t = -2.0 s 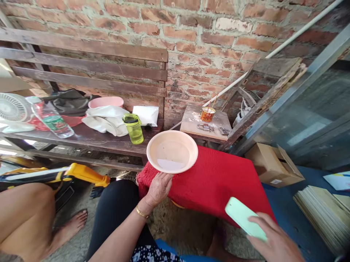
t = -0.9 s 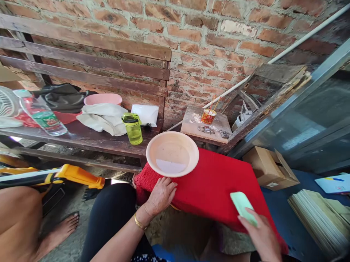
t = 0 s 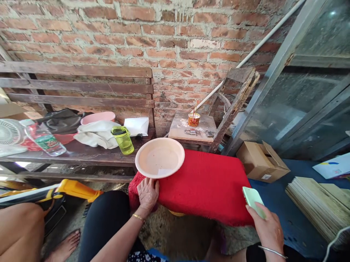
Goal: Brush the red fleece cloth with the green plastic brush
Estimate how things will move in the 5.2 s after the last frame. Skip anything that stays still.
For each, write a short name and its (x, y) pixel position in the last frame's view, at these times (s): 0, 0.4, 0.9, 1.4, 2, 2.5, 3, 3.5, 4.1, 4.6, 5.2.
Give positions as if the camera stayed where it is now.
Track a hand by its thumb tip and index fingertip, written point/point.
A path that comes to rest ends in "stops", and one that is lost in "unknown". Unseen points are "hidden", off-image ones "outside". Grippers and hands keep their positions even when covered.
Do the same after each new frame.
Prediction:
green plastic brush: (254, 202) (206, 190) (234, 193) (200, 182) (209, 189) (220, 193) (269, 203) (266, 197) (244, 180) (226, 174) (227, 174)
left hand: (155, 181)/(154, 179) (154, 182)/(154, 179) (154, 183)/(156, 178) (163, 192)/(169, 187) (181, 188)/(184, 178) stops
right hand: (250, 204)/(254, 203) (204, 199)/(207, 192) (226, 195)/(228, 192) (201, 190)/(201, 184) (211, 198)/(210, 192) (220, 202)/(220, 196) (261, 203)/(264, 203) (256, 194)/(260, 195) (239, 185)/(241, 183) (228, 181)/(228, 178) (227, 180)/(227, 178)

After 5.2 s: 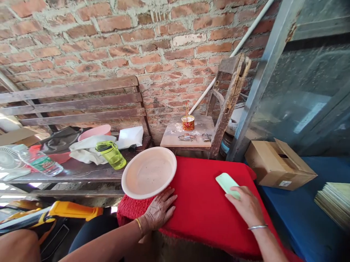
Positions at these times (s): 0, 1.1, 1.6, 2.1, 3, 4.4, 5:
green plastic brush: (229, 186) (252, 167) (183, 167) (264, 176) hidden (265, 191) (195, 187)
right hand: (229, 194)/(230, 191) (248, 169)/(254, 170) (182, 174)/(183, 170) (258, 175)/(265, 179) unknown

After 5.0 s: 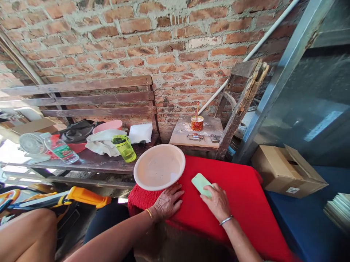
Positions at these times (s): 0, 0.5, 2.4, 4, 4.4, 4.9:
green plastic brush: (203, 186) (284, 213) (289, 238) (277, 224) (194, 191) (192, 194)
right hand: (205, 195)/(205, 191) (278, 215)/(282, 217) (295, 251)/(294, 243) (264, 223)/(266, 218) (195, 201)/(195, 195) (194, 203)/(194, 198)

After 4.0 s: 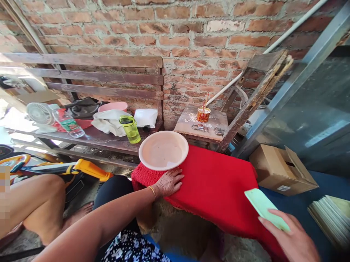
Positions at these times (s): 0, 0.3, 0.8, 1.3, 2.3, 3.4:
green plastic brush: (266, 210) (194, 176) (192, 178) (288, 208) (234, 188) (291, 215)
right hand: (255, 209)/(257, 205) (194, 184)/(195, 179) (193, 185)/(193, 181) (281, 205)/(286, 212) (234, 195)/(235, 192) (285, 214)/(288, 219)

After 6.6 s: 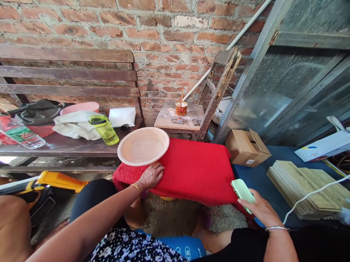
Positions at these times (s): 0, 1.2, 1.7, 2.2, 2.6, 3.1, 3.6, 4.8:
green plastic brush: (244, 195) (254, 200) (251, 195) (253, 196) (255, 196) (252, 192) (237, 189) (236, 196)
right hand: (240, 196)/(245, 190) (245, 201)/(255, 203) (241, 197)/(252, 197) unknown

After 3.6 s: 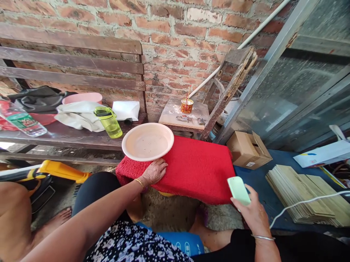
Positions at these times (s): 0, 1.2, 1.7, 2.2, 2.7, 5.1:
green plastic brush: (239, 191) (237, 197) (201, 188) (228, 193) hidden (252, 205)
right hand: (234, 196)/(243, 187) (233, 202)/(238, 197) (201, 196)/(203, 187) (224, 198)/(230, 195) unknown

